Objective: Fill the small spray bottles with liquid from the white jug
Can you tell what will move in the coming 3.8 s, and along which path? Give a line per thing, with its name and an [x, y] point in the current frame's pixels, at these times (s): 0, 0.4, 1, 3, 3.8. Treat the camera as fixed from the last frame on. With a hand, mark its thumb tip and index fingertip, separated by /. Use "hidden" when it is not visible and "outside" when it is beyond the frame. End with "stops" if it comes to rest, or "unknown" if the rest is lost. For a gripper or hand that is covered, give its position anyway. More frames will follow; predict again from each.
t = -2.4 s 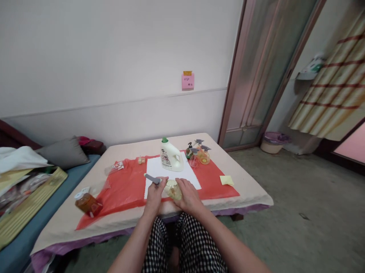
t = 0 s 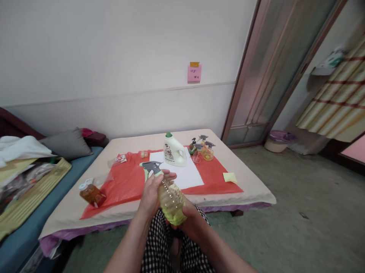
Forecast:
clear yellow spray bottle: [172, 202] [176, 200] [168, 213] [208, 160] [208, 160]
grey spray head with pale green trigger: [151, 168] [158, 165] [142, 182] [210, 150] [210, 150]
left hand: [163, 175]/[167, 172] [162, 178]/[166, 173] [158, 182]/[162, 185] [160, 203]/[159, 195] [156, 208]/[156, 204]
right hand: [182, 208]/[169, 195] [187, 210]/[173, 187] [167, 241]/[171, 199] [209, 164]/[214, 157] [210, 205]/[205, 201]

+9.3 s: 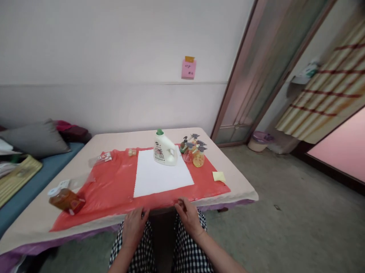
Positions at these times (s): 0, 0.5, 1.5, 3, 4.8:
right hand: [177, 204]/[176, 201] [183, 199]/[183, 203] [188, 186]/[189, 181] [183, 219]/[175, 207] [182, 223]/[177, 215]

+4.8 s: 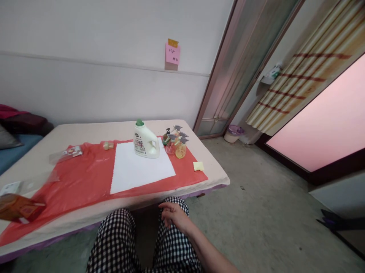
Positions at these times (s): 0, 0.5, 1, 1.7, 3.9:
white detergent jug with green spout: [146, 142] [146, 142] [145, 141] [134, 160] [136, 163]
clear yellow spray bottle: [181, 150] [181, 150] [181, 150] [181, 150] [149, 223]
grey spray head with pale green trigger: [183, 140] [183, 140] [183, 140] [183, 140] [123, 208]
right hand: [162, 213]/[158, 207] [159, 198]/[156, 193] [151, 144]/[155, 139] [146, 162]/[146, 159] [156, 207]/[138, 212]

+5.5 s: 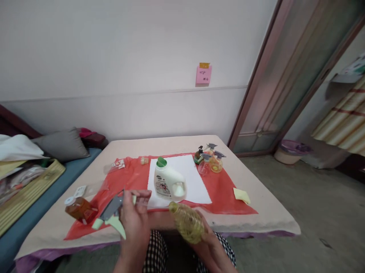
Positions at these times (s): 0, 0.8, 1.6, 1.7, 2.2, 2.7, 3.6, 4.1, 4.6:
clear yellow spray bottle: [187, 222] [182, 167] [177, 158] [175, 156] [169, 151] [171, 151] [185, 183] [183, 193] [179, 201]
grey spray head with pale green trigger: [113, 210] [138, 218] [144, 218] [144, 217] [145, 217] [145, 217] [114, 198] [127, 196] [142, 197]
left hand: [123, 188]/[132, 194] [143, 207]/[152, 210] [149, 209]/[156, 216] [149, 209]/[157, 216] [150, 209]/[157, 216] [150, 209]/[157, 216] [124, 185]/[132, 190] [138, 186]/[145, 188] [154, 190]/[163, 189]
right hand: [203, 234]/[195, 210] [187, 166]/[189, 158] [175, 160]/[181, 147] [173, 158]/[180, 145] [165, 152]/[168, 140] [167, 153]/[171, 139] [199, 182]/[196, 176] [196, 194]/[195, 182] [188, 212]/[193, 193]

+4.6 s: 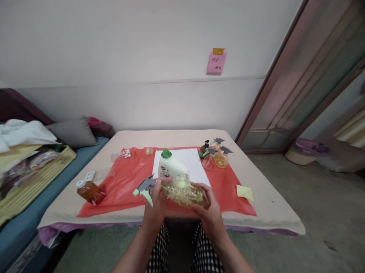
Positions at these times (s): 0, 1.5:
clear yellow spray bottle: [182, 193] [162, 202]
grey spray head with pale green trigger: [146, 186] [134, 186]
left hand: [159, 180]/[167, 179] [146, 184]/[151, 185]
right hand: [191, 204]/[197, 186] [176, 198]/[165, 199]

